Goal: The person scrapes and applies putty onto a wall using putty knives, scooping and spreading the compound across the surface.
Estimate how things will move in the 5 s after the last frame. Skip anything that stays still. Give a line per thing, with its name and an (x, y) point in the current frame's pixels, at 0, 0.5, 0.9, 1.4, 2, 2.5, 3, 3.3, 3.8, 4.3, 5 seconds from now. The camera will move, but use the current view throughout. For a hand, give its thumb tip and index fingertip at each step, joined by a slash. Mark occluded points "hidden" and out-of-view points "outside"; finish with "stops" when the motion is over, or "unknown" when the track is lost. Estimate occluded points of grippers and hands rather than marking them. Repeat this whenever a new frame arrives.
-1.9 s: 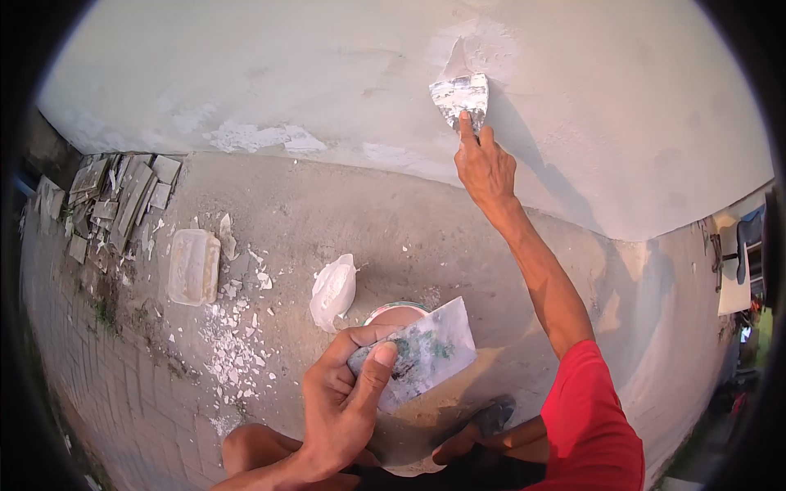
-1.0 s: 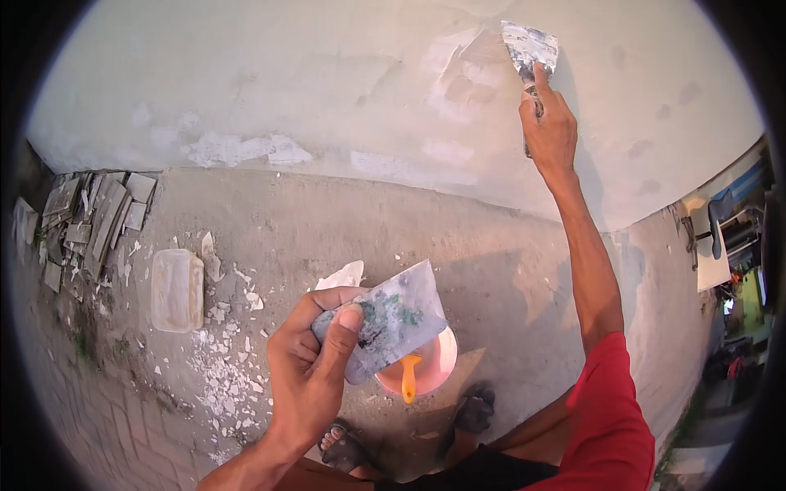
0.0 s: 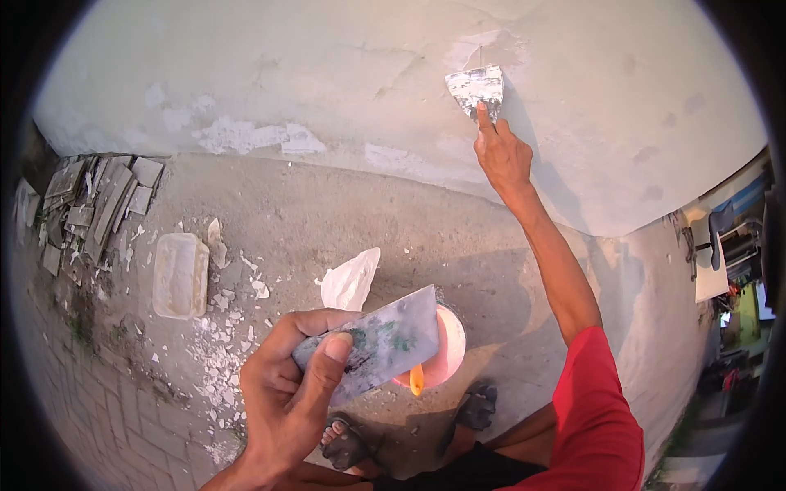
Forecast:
putty knife with dark handle: (480, 101) (489, 74) (481, 75) (522, 74) (538, 68) (498, 152) (483, 182) (325, 230) (458, 227) (608, 291) (562, 284)
flat rectangular scraper blade: (375, 345) (380, 346) (396, 346) (403, 340) (401, 337) (373, 355) (348, 391) (248, 374) (187, 326) (241, 326) (504, 352)
white rectangular plastic tray: (181, 275) (181, 275) (181, 275) (181, 275) (181, 275) (181, 275) (181, 275) (181, 275) (179, 274) (352, 181) (516, 294)
left hand: (340, 338)/(349, 322) (350, 343)/(358, 326) (368, 339)/(376, 324) (377, 329)/(377, 320) (374, 326)/(375, 317) (344, 343)/(346, 334) (319, 366)/(334, 361) (224, 344)/(229, 344) (174, 303)/(184, 309) (281, 252)/(288, 266) (502, 325)/(496, 332)
right hand: (483, 135)/(483, 107) (503, 111)/(491, 80) (501, 115)/(488, 84) (541, 110)/(529, 78) (534, 97)/(541, 65) (503, 183)/(504, 152) (495, 208)/(493, 185) (361, 261)/(355, 236) (473, 253)/(482, 258) (615, 309)/(605, 310) (577, 281)/(577, 280)

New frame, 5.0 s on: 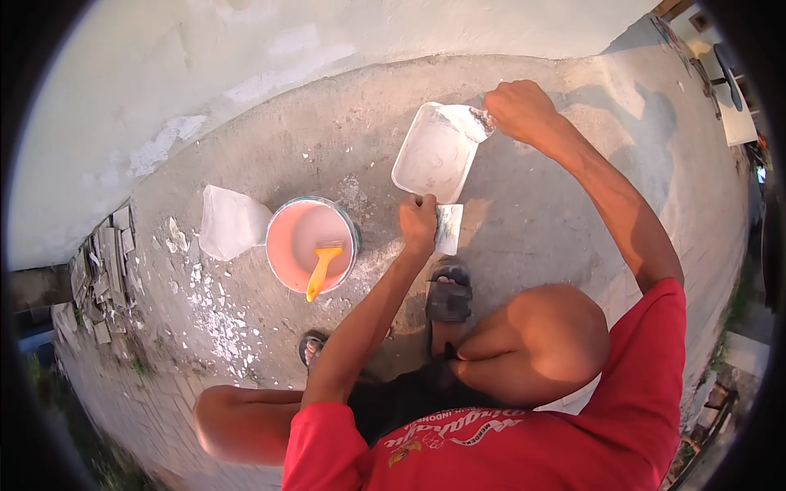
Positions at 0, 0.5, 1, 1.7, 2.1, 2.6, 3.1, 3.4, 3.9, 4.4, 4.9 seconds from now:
putty knife with dark handle: (475, 123) (433, 123) (468, 142) (493, 153) (499, 159) (519, 139) (491, 149) (517, 138) (509, 131) (523, 115) (470, 62)
flat rectangular scraper blade: (447, 228) (459, 233) (445, 230) (409, 193) (437, 166) (433, 153) (433, 149) (433, 147) (438, 154) (425, 145) (307, 143)
left hand: (431, 196)/(430, 206) (442, 196)/(442, 206) (432, 208)/(431, 217) (396, 192)/(387, 189) (422, 158)/(418, 154) (413, 146)/(403, 143) (418, 138)/(416, 136) (412, 136)/(401, 135) (419, 147)/(415, 142) (408, 132)/(395, 131) (274, 145)/(276, 141)
right hand: (497, 113)/(499, 110) (456, 145)/(454, 148) (495, 144)/(494, 135) (513, 169)/(513, 154) (521, 169)/(521, 152) (529, 161)/(534, 146) (506, 164)/(508, 145) (526, 155)/(529, 140) (515, 157)/(516, 142) (576, 128)/(551, 115) (511, 82)/(500, 73)

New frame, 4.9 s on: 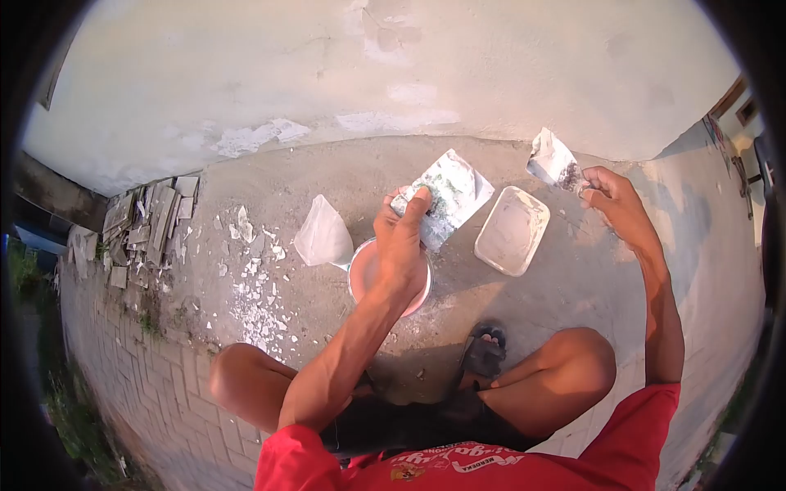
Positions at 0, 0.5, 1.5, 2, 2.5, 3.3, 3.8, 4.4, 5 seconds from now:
putty knife with dark handle: (565, 171) (439, 82) (406, 87) (391, 50) (396, 60) (422, 31) (366, 17) (390, 48) (395, 55)
flat rectangular scraper blade: (446, 199) (288, 183) (240, 185) (243, 183) (246, 181) (249, 181) (254, 179) stops
left hand: (424, 191)/(416, 187) (265, 183)/(271, 177) (219, 189)/(226, 183) (222, 186)/(231, 181) (227, 184)/(232, 179) (228, 182)/(232, 180) (233, 180)/(239, 178) stops
right hand: (589, 193)/(583, 183) (447, 91)/(440, 85) (404, 117)/(400, 82) (417, 75)/(390, 52) (391, 89)/(397, 56) (454, 45)/(414, 30) (403, 31)/(366, 17) (393, 72)/(384, 41) (395, 85)/(396, 51)

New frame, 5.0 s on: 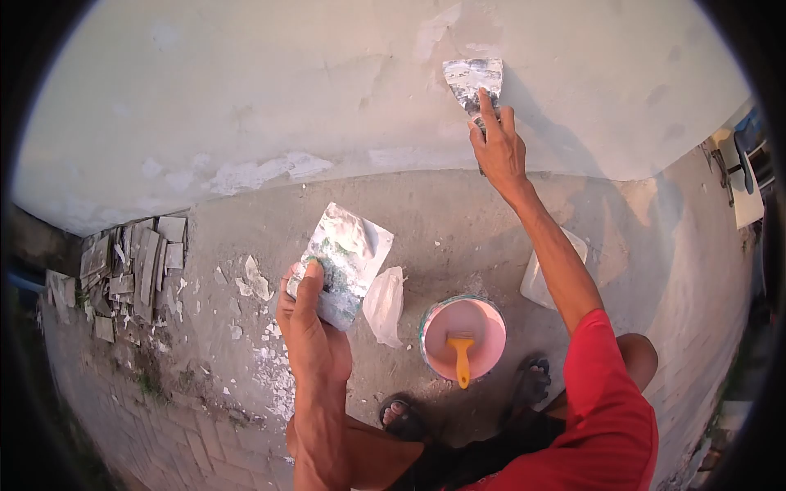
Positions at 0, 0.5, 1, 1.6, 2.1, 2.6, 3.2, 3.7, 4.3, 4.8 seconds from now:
putty knife with dark handle: (479, 93) (493, 146) (423, 185) (393, 161) (350, 184) (391, 176) (353, 179) (412, 167) (394, 167) (458, 163)
flat rectangular scraper blade: (343, 264) (327, 264) (300, 266) (253, 271) (239, 274) (259, 262) (270, 274) (272, 260) (293, 252) (288, 252)
left hand: (312, 266)/(313, 258) (300, 271)/(300, 260) (276, 276)/(276, 265) (231, 283)/(236, 273) (219, 285)/(221, 277) (234, 269)/(234, 268) (254, 274)/(248, 270) (247, 265)/(242, 262) (267, 256)/(262, 254) (262, 256)/(257, 254)
right hand: (473, 128)/(483, 89) (495, 181)/(499, 150) (439, 202)/(442, 189) (409, 171)/(416, 166) (373, 195)/(374, 191) (416, 182)/(431, 191) (385, 182)/(417, 175) (426, 186)/(432, 183) (408, 184)/(414, 182) (470, 183)/(476, 183)

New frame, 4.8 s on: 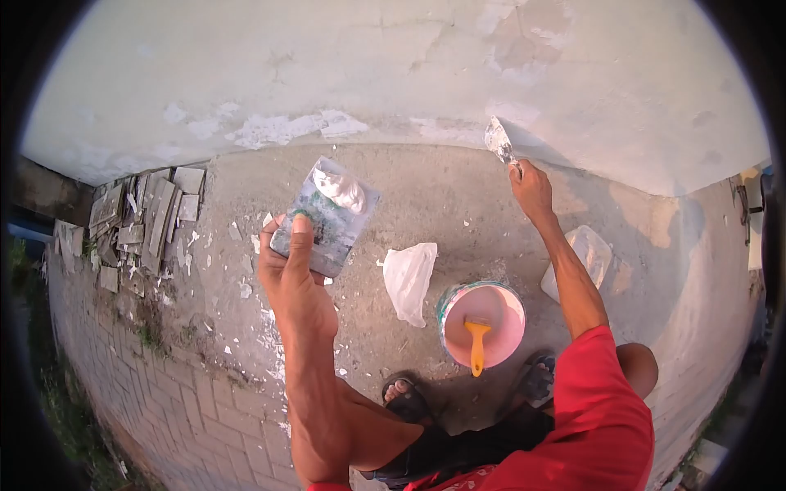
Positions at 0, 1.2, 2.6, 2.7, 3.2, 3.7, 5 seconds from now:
putty knife with dark handle: (502, 147) (510, 142) (605, 163) (628, 160) (629, 120) (634, 117) (625, 127)
flat rectangular scraper blade: (328, 215) (358, 207) (452, 212) (450, 218) (447, 223) (449, 221) (454, 220)
left hand: (299, 216)/(291, 213) (329, 206)/(321, 201) (422, 200)/(409, 190) (423, 205)/(407, 198) (429, 211)/(409, 200) (433, 212)/(411, 199) (439, 209)/(418, 202)
right hand: (512, 169)/(517, 170) (522, 158)/(528, 158) (632, 200)/(626, 188) (638, 195)/(630, 174) (611, 138)/(632, 121) (623, 138)/(636, 122) (609, 140)/(627, 128)

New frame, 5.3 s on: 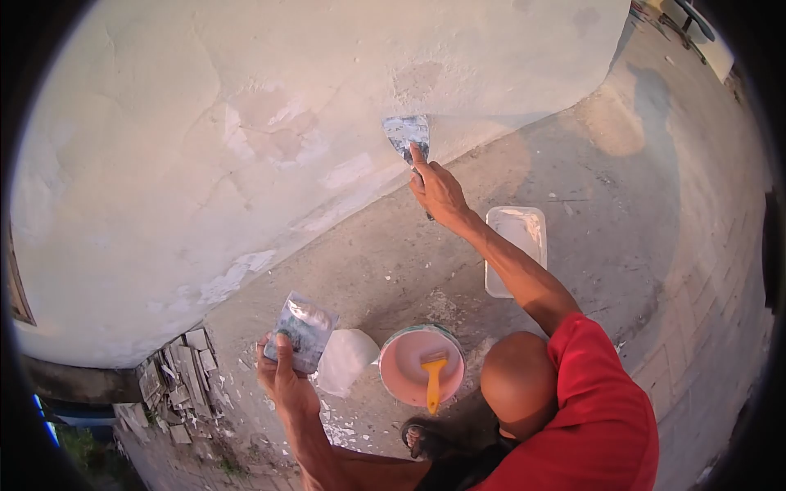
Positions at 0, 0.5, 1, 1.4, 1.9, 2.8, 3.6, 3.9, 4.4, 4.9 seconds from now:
putty knife with dark handle: (411, 147) (458, 136) (451, 140) (427, 165) (413, 286) (421, 156) (411, 144) (436, 157) (443, 200) (501, 231)
flat rectangular scraper blade: (302, 331) (306, 331) (310, 329) (327, 305) (328, 300) (314, 311) (313, 314) (312, 314) (354, 292) (435, 264)
left hand: (280, 338)/(279, 332) (282, 334)/(281, 329) (285, 335)/(287, 328) (300, 313)/(305, 306) (302, 313)/(305, 303) (289, 321)/(294, 313) (287, 326)/(295, 316) (285, 325)/(292, 317) (319, 298)/(329, 290) (399, 259)/(406, 249)
right hand: (416, 175)/(420, 140) (455, 159)/(469, 129) (445, 160)/(463, 132) (441, 189)/(434, 167) (457, 300)/(423, 283) (414, 165)/(423, 150) (394, 151)/(411, 144) (419, 158)/(416, 157) (461, 217)/(442, 201) (535, 250)/(514, 224)

